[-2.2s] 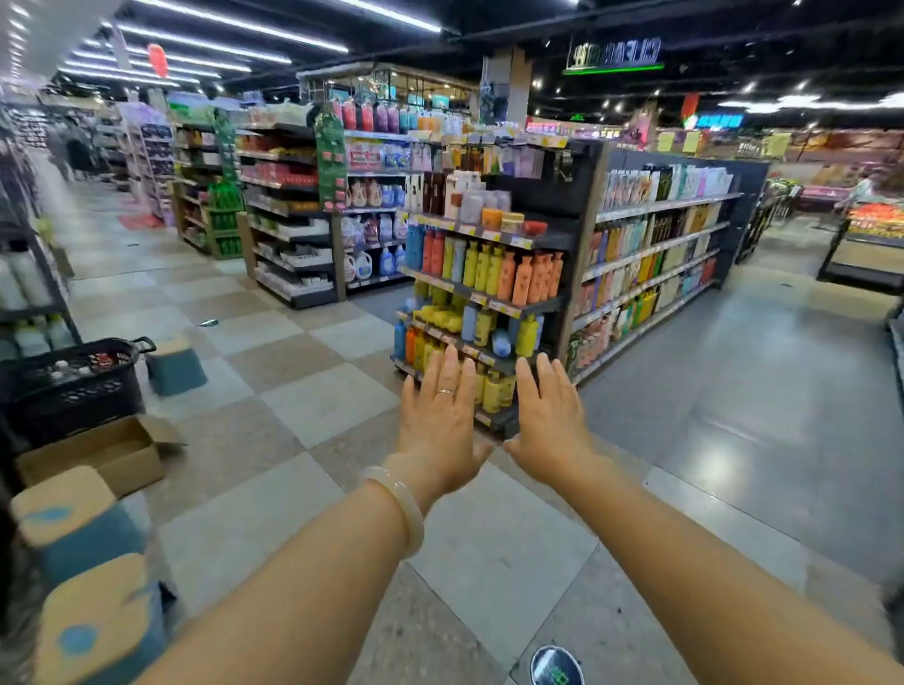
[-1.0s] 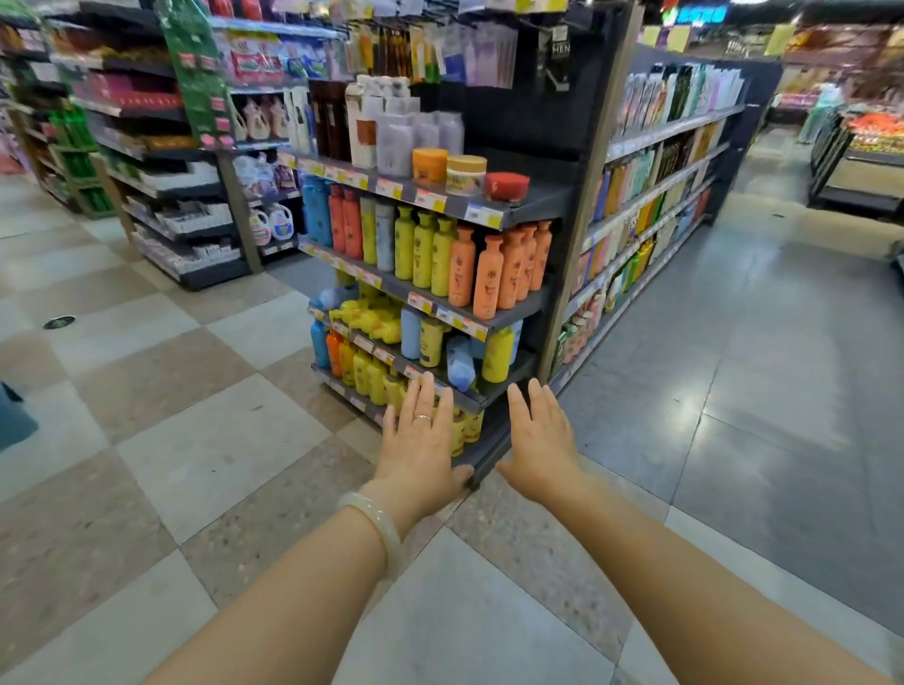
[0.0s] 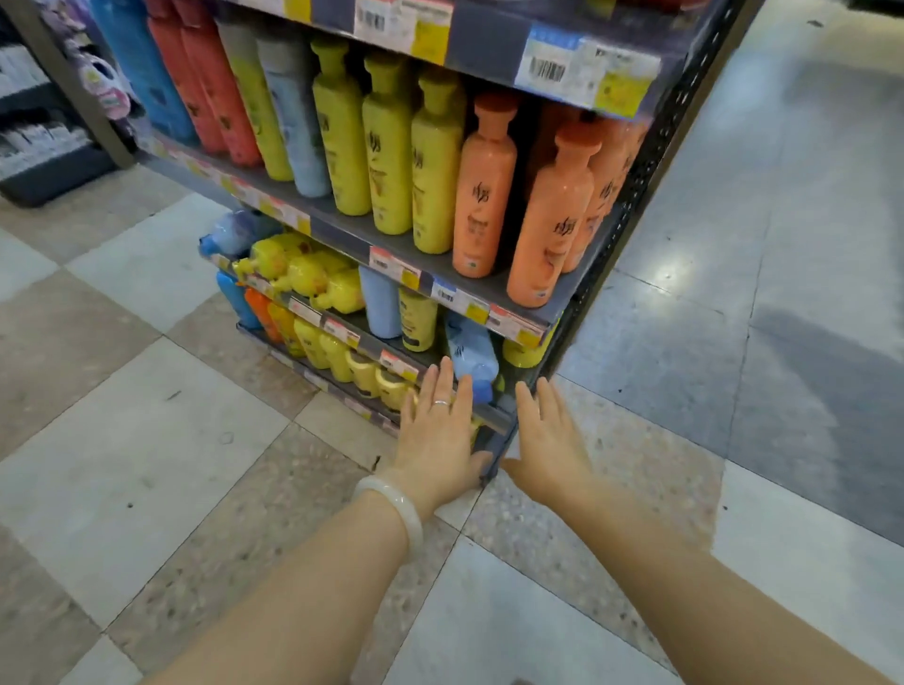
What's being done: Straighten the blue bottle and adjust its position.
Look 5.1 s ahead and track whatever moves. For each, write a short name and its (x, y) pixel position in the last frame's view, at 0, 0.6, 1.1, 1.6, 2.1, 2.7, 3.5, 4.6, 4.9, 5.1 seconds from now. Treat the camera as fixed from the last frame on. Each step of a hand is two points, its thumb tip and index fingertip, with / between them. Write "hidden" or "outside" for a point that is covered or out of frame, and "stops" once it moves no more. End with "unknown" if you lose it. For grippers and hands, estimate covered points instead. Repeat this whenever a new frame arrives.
light blue pump bottle with dark blue cap: (473, 353) (473, 353) (473, 353) (476, 361) (487, 333) (478, 322) (481, 326) (479, 321) (478, 323) (471, 323)
yellow pump bottle with wheat label: (525, 350) (525, 350) (525, 350) (525, 350) (525, 350) (525, 350) (525, 350) (529, 328) (524, 334) (521, 333)
left hand: (491, 442)/(464, 364) (450, 395)/(446, 341) (454, 366)/(475, 329) (465, 372)/(498, 342) (479, 357)/(491, 317) (484, 347)/(467, 307) (486, 356)/(462, 323) (492, 361)/(466, 324) (489, 362)/(468, 326) (484, 361)/(462, 324)
right hand: (497, 449)/(523, 371) (484, 385)/(511, 343) (496, 370)/(519, 329) (496, 375)/(526, 346) (518, 363)/(529, 336) (462, 351)/(483, 329) (461, 364)/(488, 335) (500, 336)/(550, 321) (494, 343)/(543, 327) (493, 344)/(541, 327)

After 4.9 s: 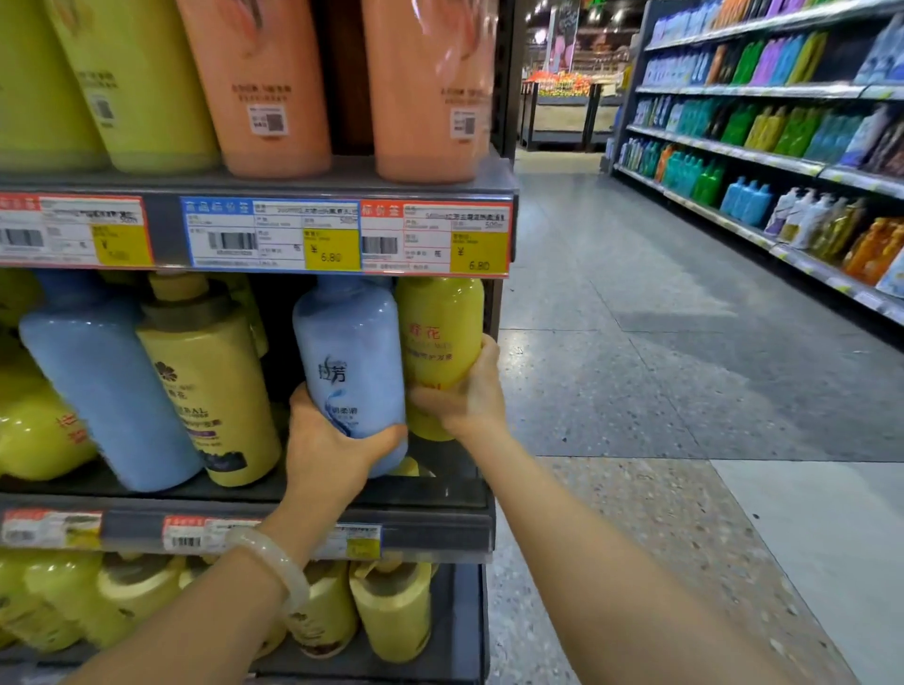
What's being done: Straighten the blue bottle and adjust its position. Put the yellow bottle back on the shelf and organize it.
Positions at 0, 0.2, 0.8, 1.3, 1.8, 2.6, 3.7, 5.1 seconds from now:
light blue pump bottle with dark blue cap: (352, 367) (339, 372) (337, 372) (350, 359) (357, 359) (363, 301) stops
yellow pump bottle with wheat label: (439, 350) (436, 353) (435, 350) (441, 359) (454, 399) (384, 409) (162, 458) (267, 417)
left hand: (399, 428)/(334, 381) (388, 432)/(322, 382) (388, 433)/(319, 371) (392, 427)/(326, 375) (396, 440)/(320, 391) (462, 495)/(389, 419) (292, 496)/(140, 457) (366, 487)/(241, 419)
right hand: (395, 388)/(461, 337) (392, 393)/(458, 339) (398, 394)/(454, 333) (410, 406)/(462, 343) (429, 463)/(467, 374) (399, 489)/(420, 370) (309, 440)/(404, 352) (304, 525)/(333, 410)

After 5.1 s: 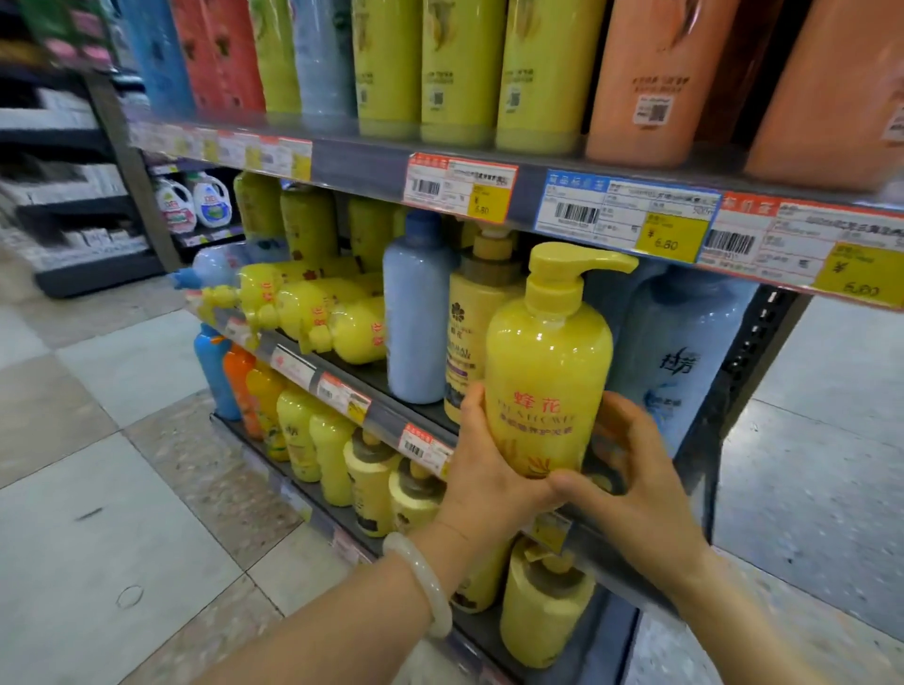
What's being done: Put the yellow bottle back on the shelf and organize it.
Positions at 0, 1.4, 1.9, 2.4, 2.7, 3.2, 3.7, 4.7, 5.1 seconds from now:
yellow pump bottle with wheat label: (545, 374) (87, 249) (113, 241) (146, 217) (153, 221) (142, 220) (195, 216) stops
pale blue pump bottle with red lettering: (226, 264) (226, 264) (219, 260) (226, 268) (228, 270) (228, 270) (227, 269) (236, 227) (236, 227)
left hand: (586, 480)/(498, 372) (108, 290)/(111, 257) (145, 273)/(119, 242) (177, 251)/(154, 224) (186, 254)/(157, 226) (182, 242)/(144, 230) (219, 249)/(197, 219) (233, 264)/(232, 238) (253, 265)/(240, 242)
right hand: (536, 481)/(587, 395) (183, 244)/(191, 234) (230, 276)/(230, 228) (235, 284)/(214, 251) (238, 284)/(218, 254) (240, 284)/(217, 253) (232, 282)/(217, 251) (223, 205)/(267, 207) (201, 223)/(254, 213)

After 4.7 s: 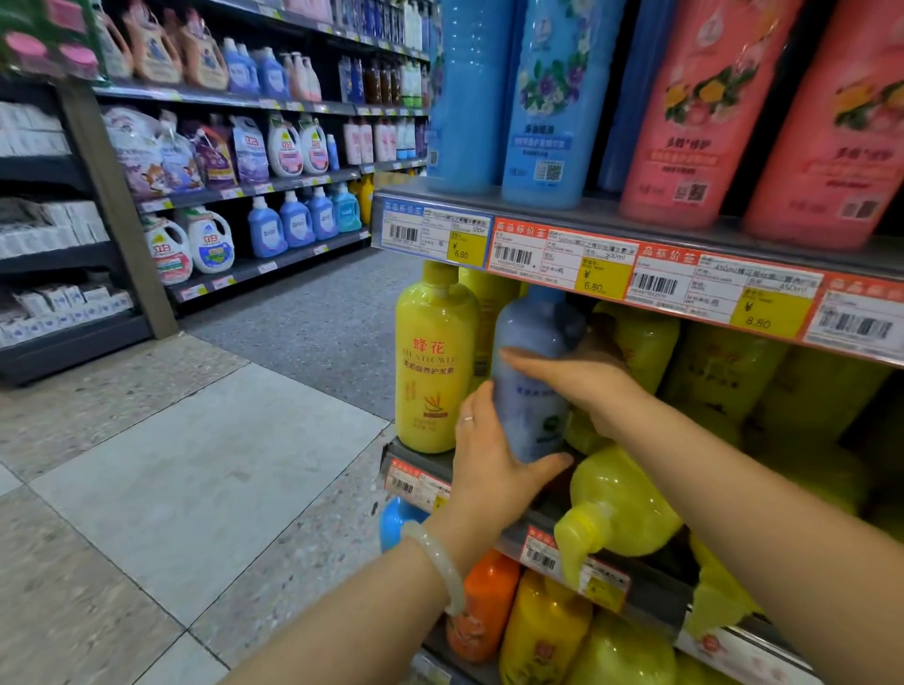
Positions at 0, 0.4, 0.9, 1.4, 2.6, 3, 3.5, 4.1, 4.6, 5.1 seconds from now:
pale blue pump bottle with red lettering: (537, 374) (532, 374) (532, 369) (522, 386) stops
yellow pump bottle with red flower label: (636, 491) (636, 491) (636, 491) (628, 491) (644, 422) (637, 429) stops
yellow pump bottle with wheat label: (777, 516) (777, 516) (777, 516) (777, 516) (777, 516) (759, 529) (744, 537) (832, 467) (813, 455) (793, 466)
left hand: (575, 455)/(498, 382) (563, 435)/(496, 381) (566, 438)/(494, 379) (626, 565)/(584, 480) (665, 480)/(589, 391) (669, 581)/(687, 517) (675, 587)/(666, 504) (872, 572)/(737, 436) (825, 524)/(712, 418) (771, 579)/(735, 482)
right hand: (515, 339)/(548, 327) (505, 381)/(546, 343) (563, 383)/(584, 366) (673, 542)/(594, 432) (656, 436)/(676, 407) (773, 585)/(700, 462) (751, 574)/(688, 460) (766, 411)/(770, 395) (799, 436)/(806, 401) outside/(833, 505)

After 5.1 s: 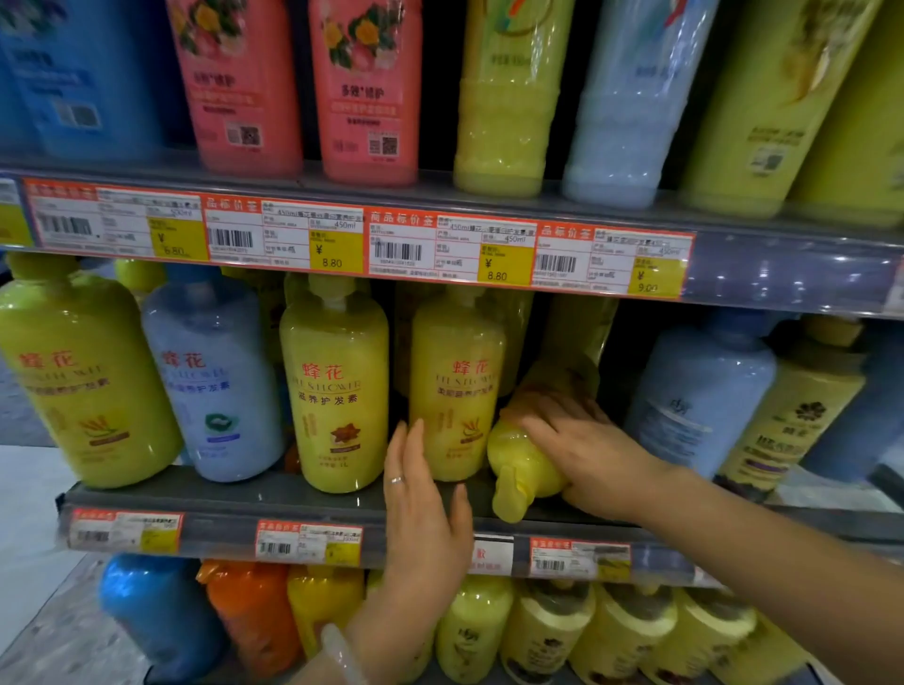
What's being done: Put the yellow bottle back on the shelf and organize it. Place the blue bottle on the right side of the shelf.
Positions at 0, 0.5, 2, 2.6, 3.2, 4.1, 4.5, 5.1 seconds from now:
yellow pump bottle with wheat label: (534, 445) (564, 396) (548, 385) (538, 396) stops
light blue pump bottle with dark blue cap: (699, 395) (699, 395) (699, 395) (686, 405) (674, 413) (650, 396) (659, 408) (652, 398)
left hand: (461, 481)/(421, 411) (539, 508)/(484, 422) (546, 459)/(513, 410) (746, 493)/(631, 387) (719, 479)/(634, 388) (663, 508)/(608, 406) (670, 528)/(609, 426) (610, 517)/(591, 442)
right hand: (560, 470)/(501, 404) (532, 416)/(565, 323) (498, 434)/(589, 391) (709, 479)/(774, 424) (718, 481)/(743, 425) (616, 440)/(683, 404) (631, 449)/(690, 422) (596, 424)/(694, 408)

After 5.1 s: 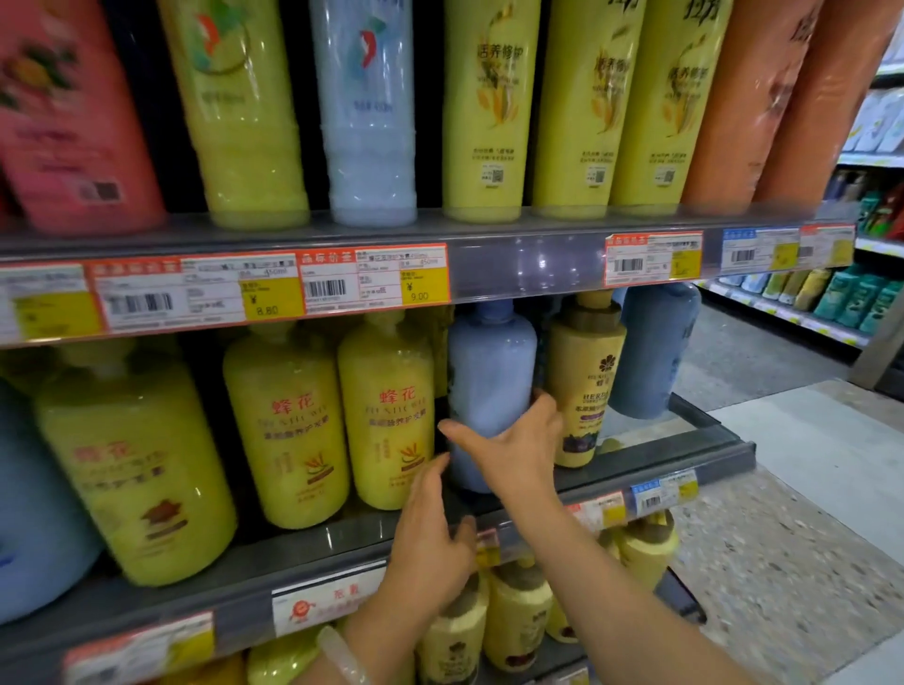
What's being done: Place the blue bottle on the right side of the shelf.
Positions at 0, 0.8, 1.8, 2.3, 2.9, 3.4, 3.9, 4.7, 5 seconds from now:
light blue pump bottle with dark blue cap: (654, 349) (654, 349) (654, 349) (654, 349) (654, 349) (654, 336) (666, 352) (694, 356) (687, 356)
light blue pump bottle with dark blue cap: (490, 388) (491, 399) (479, 453) (718, 389) (664, 361) (645, 374) (634, 369) (632, 360) (627, 362)
left hand: (472, 509)/(446, 443) (473, 507)/(436, 439) (509, 524)/(481, 470) (753, 468)/(703, 380) (685, 430)/(629, 375) (696, 432)/(620, 379) (690, 436)/(626, 398) (679, 421)/(610, 388) (680, 420)/(606, 385)
right hand: (442, 425)/(524, 388) (476, 444)/(515, 380) (492, 506)/(527, 403) (675, 463)/(716, 383) (648, 418)/(673, 366) (655, 393)/(665, 335) (672, 402)/(662, 360) (679, 410)/(672, 366) (679, 410)/(673, 374)

